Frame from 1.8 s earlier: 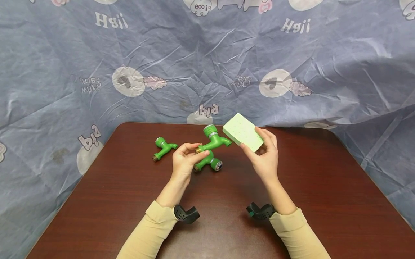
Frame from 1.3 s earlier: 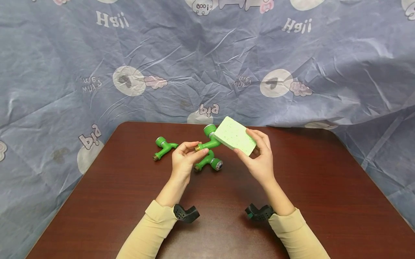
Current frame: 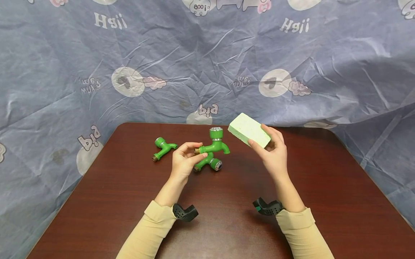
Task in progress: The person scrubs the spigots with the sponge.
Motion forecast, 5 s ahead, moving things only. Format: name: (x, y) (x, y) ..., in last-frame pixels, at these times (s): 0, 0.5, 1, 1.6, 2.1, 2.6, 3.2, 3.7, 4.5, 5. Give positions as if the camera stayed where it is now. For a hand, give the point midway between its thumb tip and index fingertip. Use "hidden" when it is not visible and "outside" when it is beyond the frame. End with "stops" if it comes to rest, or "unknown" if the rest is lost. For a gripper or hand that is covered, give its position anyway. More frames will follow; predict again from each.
light green sponge: (249, 131) (244, 133) (245, 134) (246, 135) (240, 136) (243, 137) (243, 134) (228, 140) (242, 134) (240, 139)
green spigot: (216, 145) (223, 152) (223, 152) (221, 152) (219, 149) (214, 144) (214, 145) (219, 156) (217, 149) (216, 144)
left hand: (209, 150) (215, 156) (215, 155) (214, 154) (210, 149) (206, 146) (207, 146) (215, 154) (209, 149) (208, 148)
right hand: (260, 133) (256, 135) (256, 136) (256, 136) (251, 138) (252, 139) (253, 137) (239, 144) (252, 137) (251, 140)

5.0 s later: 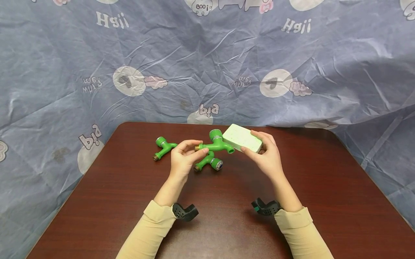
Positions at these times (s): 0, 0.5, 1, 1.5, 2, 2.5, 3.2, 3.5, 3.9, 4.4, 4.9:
light green sponge: (242, 139) (243, 140) (241, 140) (231, 140) (227, 143) (232, 140) (224, 143) (223, 143) (234, 137) (224, 142) (244, 131)
green spigot: (218, 144) (219, 144) (218, 144) (210, 142) (206, 140) (205, 139) (201, 144) (201, 146) (211, 143) (203, 144) (213, 140)
right hand: (253, 140) (253, 140) (250, 140) (243, 142) (237, 146) (241, 143) (232, 149) (233, 148) (242, 143) (234, 147) (252, 138)

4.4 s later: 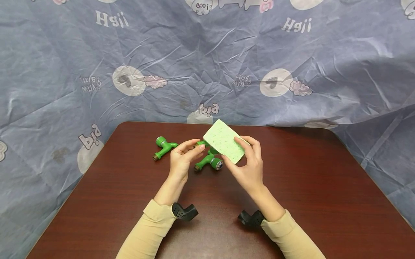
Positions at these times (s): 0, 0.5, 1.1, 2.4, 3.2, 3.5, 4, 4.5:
light green sponge: (224, 142) (244, 131) (250, 130) (227, 142) (247, 133) (230, 144) (229, 145) (248, 133)
green spigot: (204, 144) (213, 140) (216, 140) (203, 141) (215, 142) (206, 143) (205, 143) (209, 141)
left hand: (206, 143) (204, 142) (205, 143) (201, 140) (202, 142) (202, 142) (204, 142) (197, 142)
right hand: (234, 146) (252, 138) (260, 134) (238, 147) (255, 139) (242, 148) (240, 149) (258, 138)

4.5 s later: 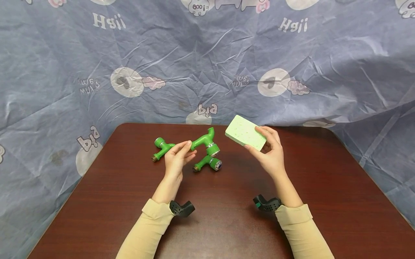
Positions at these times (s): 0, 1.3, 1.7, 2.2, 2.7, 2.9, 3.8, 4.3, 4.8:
green spigot: (207, 141) (195, 149) stops
left hand: (195, 142) (185, 150) (186, 153) (182, 152) (165, 145) (160, 145) (161, 155) (161, 153) (165, 149)

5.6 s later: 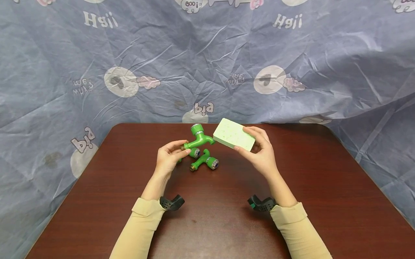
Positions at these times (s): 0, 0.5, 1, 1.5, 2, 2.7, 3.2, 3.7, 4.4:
light green sponge: (234, 135) (222, 141) (236, 132) (221, 141) (242, 130) (241, 134) (240, 133) (233, 135) (217, 141)
green spigot: (200, 138) (202, 144) (214, 143) (203, 150) (216, 143) (210, 140) (209, 140) (205, 139) (197, 141)
left hand: (192, 146) (205, 150) (206, 149) (207, 150) (208, 150) (201, 145) stops
right hand: (245, 139) (233, 145) (245, 137) (234, 144) (250, 134) (253, 137) (252, 137) (245, 138) (228, 144)

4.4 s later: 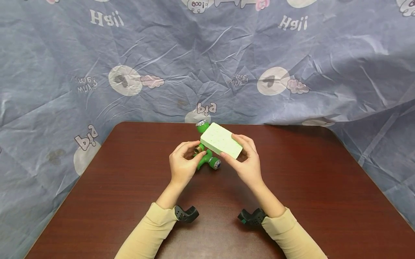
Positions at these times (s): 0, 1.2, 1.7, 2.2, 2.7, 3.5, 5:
light green sponge: (221, 141) (245, 129) (244, 130) (241, 131) (249, 128) (248, 131) (238, 142)
green spigot: (202, 140) (213, 138) (219, 144) (221, 148) (221, 148) (216, 141) (211, 139)
left hand: (207, 147) (209, 150) (211, 154) (213, 155) (212, 155) (207, 149) (202, 144)
right hand: (232, 145) (256, 133) (256, 133) (253, 136) (259, 132) (259, 133) (247, 142)

